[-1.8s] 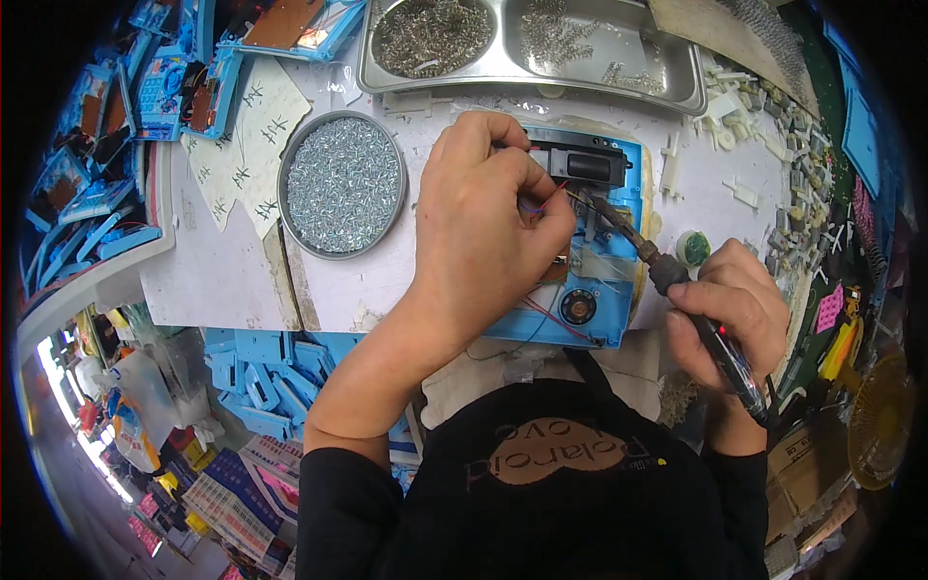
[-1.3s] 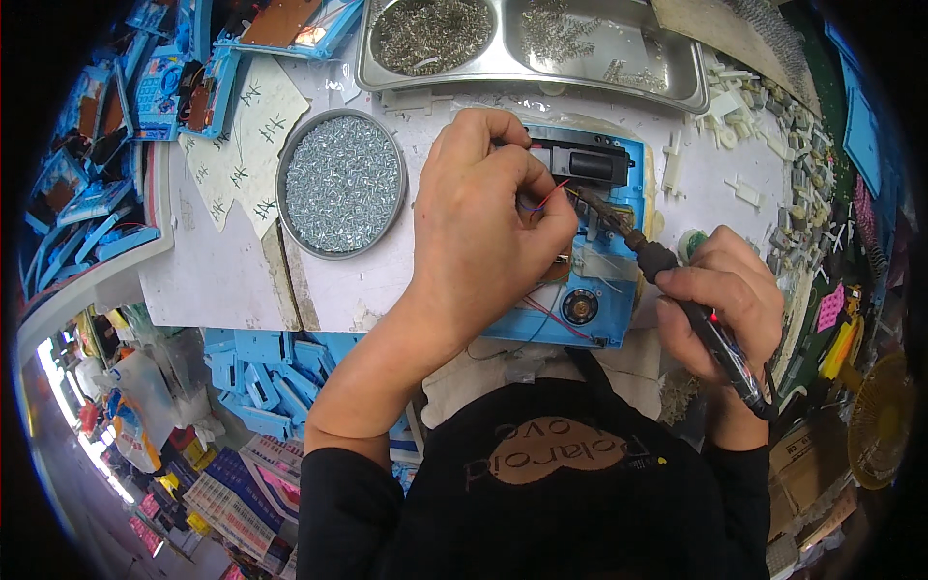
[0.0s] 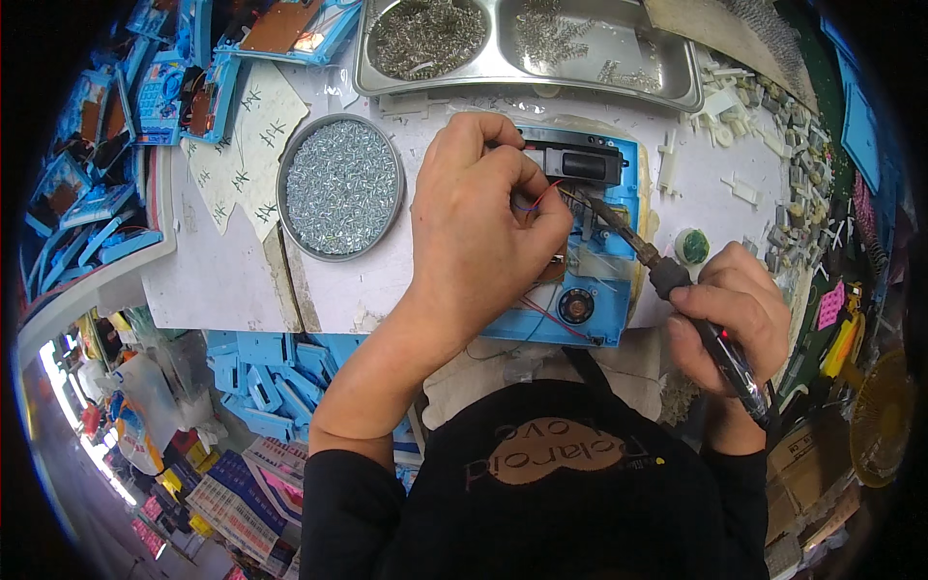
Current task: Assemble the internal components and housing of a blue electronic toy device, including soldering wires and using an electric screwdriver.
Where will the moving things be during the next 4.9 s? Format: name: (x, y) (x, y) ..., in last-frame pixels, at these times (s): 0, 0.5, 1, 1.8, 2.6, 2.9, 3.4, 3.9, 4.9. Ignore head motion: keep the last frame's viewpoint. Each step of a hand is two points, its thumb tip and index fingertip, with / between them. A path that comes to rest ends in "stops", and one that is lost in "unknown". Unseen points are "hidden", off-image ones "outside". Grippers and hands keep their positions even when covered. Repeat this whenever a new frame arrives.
soldering iron: (674, 281) (716, 283) (711, 279) (662, 272) (660, 268) (663, 272) (669, 275) (672, 279) (735, 288)
left hand: (536, 192)/(526, 191) (555, 220)/(580, 202) (542, 212)/(538, 193) (542, 210)/(533, 201) (541, 210)/(532, 199) (541, 209)/(532, 199) (542, 209)/(529, 203) (544, 209)/(529, 202) (553, 215)/(576, 200)
right hand: (670, 306)/(680, 290) (704, 312)/(725, 292) (699, 306)/(717, 284) (656, 293)/(664, 274) (655, 290)/(662, 270) (658, 292)/(665, 277) (664, 299)/(676, 279) (667, 302)/(678, 285) (720, 313)/(741, 293)

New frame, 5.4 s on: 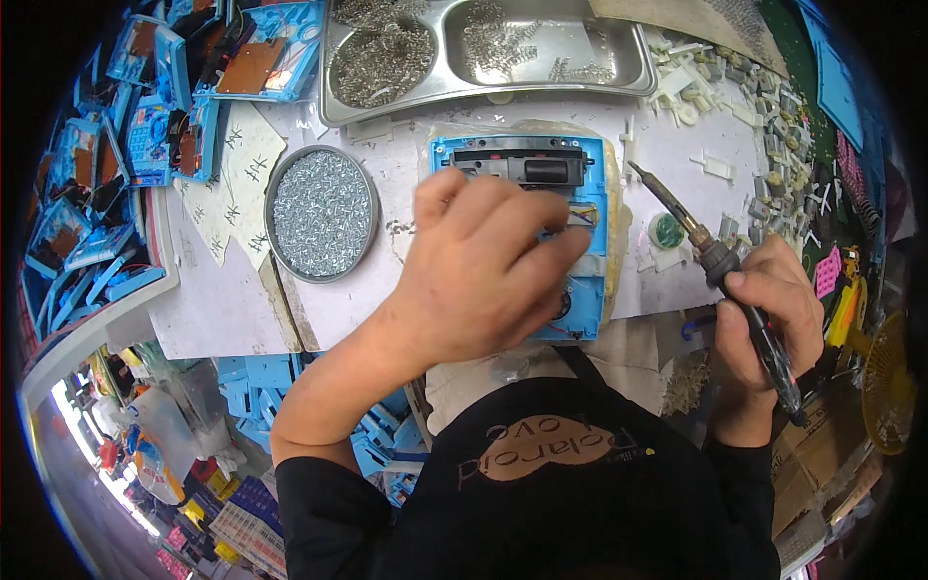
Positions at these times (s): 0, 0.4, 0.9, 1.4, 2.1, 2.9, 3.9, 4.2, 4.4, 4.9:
soldering iron: (724, 271) (731, 261) (730, 321) (673, 333) (663, 327) (779, 319) (592, 224) (633, 226) (661, 236) (683, 252)
blue toy housing with circuit board: (536, 196) (536, 196) (536, 196) (536, 196) (536, 196) (542, 230) (513, 227) stops
left hand: (545, 275)/(571, 252) (547, 257)/(558, 247) (531, 283)/(544, 271) (527, 285)/(544, 272) (528, 287)/(544, 270) (501, 273)/(523, 263) (474, 255)/(498, 240) (481, 261)/(498, 247) (489, 256)/(505, 243) (492, 247)/(503, 239)
right hand: (711, 297)/(730, 273) (717, 287)/(739, 261) (732, 356)/(739, 321) (672, 348)/(674, 330) (659, 342)/(659, 325) (769, 322)/(764, 296) (568, 259)/(577, 189) (608, 263)/(626, 197) (645, 276)/(649, 203) (646, 299)/(687, 235)

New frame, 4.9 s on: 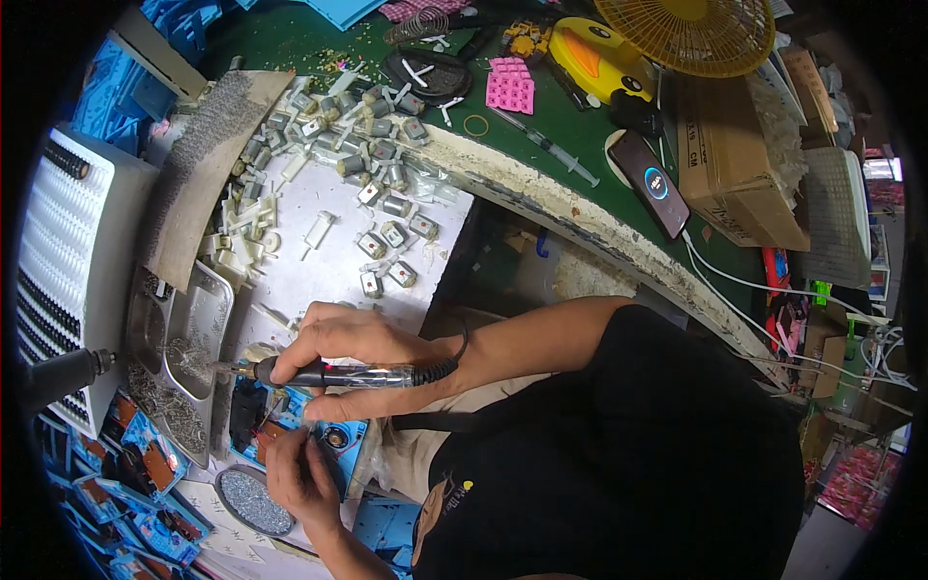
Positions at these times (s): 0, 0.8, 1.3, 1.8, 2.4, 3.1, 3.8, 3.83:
soldering iron: (300, 374) (300, 369) (303, 350) (293, 352) (357, 328) (376, 384) (371, 398) (371, 398)
left hand: (306, 441)/(303, 434) (305, 444)/(303, 439) (307, 441)/(303, 437) (315, 443)/(309, 435) (319, 448)/(312, 445) (335, 433)/(325, 432) stops
right hand: (320, 419)/(281, 376) (313, 407)/(283, 375) (314, 386)/(283, 352) (307, 392)/(275, 355) (334, 357)/(317, 337) (391, 394)/(368, 381) (382, 405)/(358, 401) (382, 404)/(357, 402)

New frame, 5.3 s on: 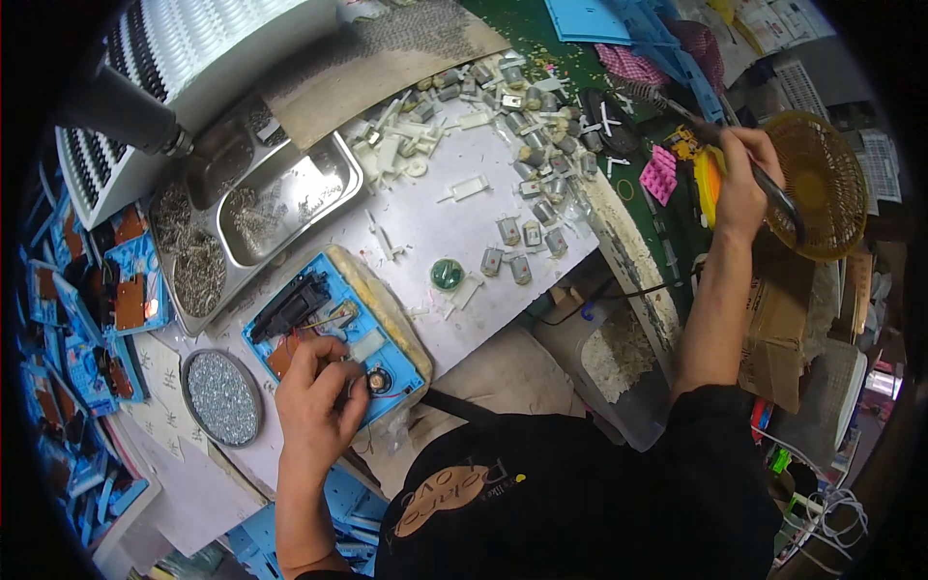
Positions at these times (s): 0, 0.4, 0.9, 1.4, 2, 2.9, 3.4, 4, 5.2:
soldering iron: (721, 142) hidden hidden hidden hidden hidden hidden hidden (703, 132)
blue plastic back cover: (587, 17) hidden hidden hidden hidden hidden hidden outside (281, 185)
blue toy housing with circuit board: (334, 339) (334, 339) (332, 350) (317, 361) (333, 351) (335, 351) (333, 354) (344, 345) (339, 353)
left hand: (358, 379)/(355, 372) (328, 398)/(311, 385) (371, 422)/(325, 411) (342, 404)/(317, 391) (352, 348)/(343, 320) (355, 348)/(345, 318) (331, 334)/(312, 316) (322, 322)/(295, 322) (302, 310)/(269, 287)
right hand: (725, 128)/(725, 128) (607, 202)/(591, 167) (394, 358)/(388, 355) (355, 298)/(375, 280) (363, 301)/(381, 289) (360, 294)/(383, 293) (361, 301)/(379, 287) outside (337, 207)/(319, 128)

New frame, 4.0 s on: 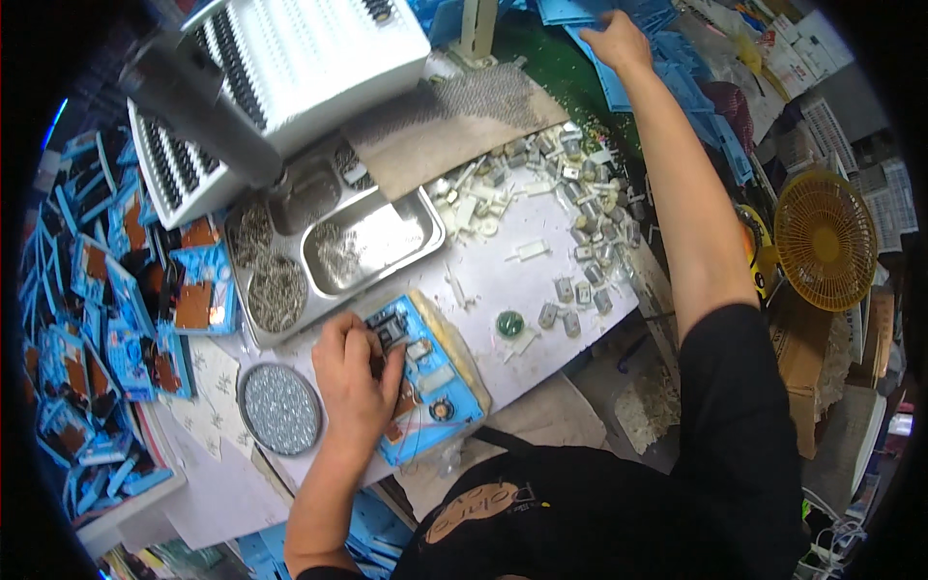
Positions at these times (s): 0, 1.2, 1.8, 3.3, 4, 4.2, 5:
blue plastic back cover: (577, 9) (402, 242) (313, 335) (442, 222) (392, 288) (448, 253) (486, 235)
blue toy housing with circuit board: (413, 377) (406, 383) (398, 394) stops
left hand: (393, 355)/(371, 352) (374, 342)/(347, 318) (226, 400)/(208, 369) (314, 389)/(278, 347) (354, 388)/(302, 353) (416, 464)/(385, 461) (439, 460)/(436, 466)
right hand: (575, 39)/(598, 30) (450, 266)/(438, 201) (370, 328)/(351, 280) (525, 255)/(499, 229) (470, 286)/(468, 214) (523, 269)/(516, 207) (567, 261)/(551, 216)

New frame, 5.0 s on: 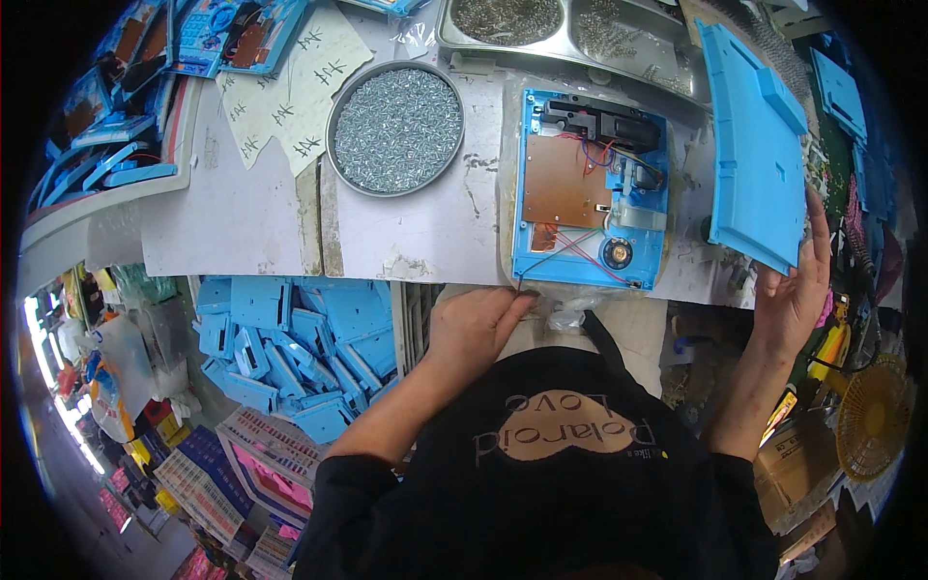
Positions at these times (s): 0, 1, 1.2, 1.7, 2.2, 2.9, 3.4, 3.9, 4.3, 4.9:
blue plastic back cover: (757, 151) (598, 191) (591, 189) (582, 192) (580, 185) (585, 187) (591, 189) stops
left hand: (525, 304)/(512, 309) (571, 200)/(552, 117) (554, 191)/(535, 116) (537, 205)/(503, 138) (571, 250)/(599, 196) (569, 248)/(605, 198) (521, 204)/(525, 170) (384, 142)/(375, 143) (440, 138)/(428, 139) (532, 130)/(530, 120)
right hand: (808, 235)/(804, 191) (661, 259)/(680, 210) (651, 253)/(660, 203) (633, 255)/(636, 198) (678, 187)/(672, 165) (665, 163)/(669, 156) (666, 183)/(672, 159) (419, 113)/(421, 107) (558, 21)/(554, 28) (662, 117)/(658, 108)

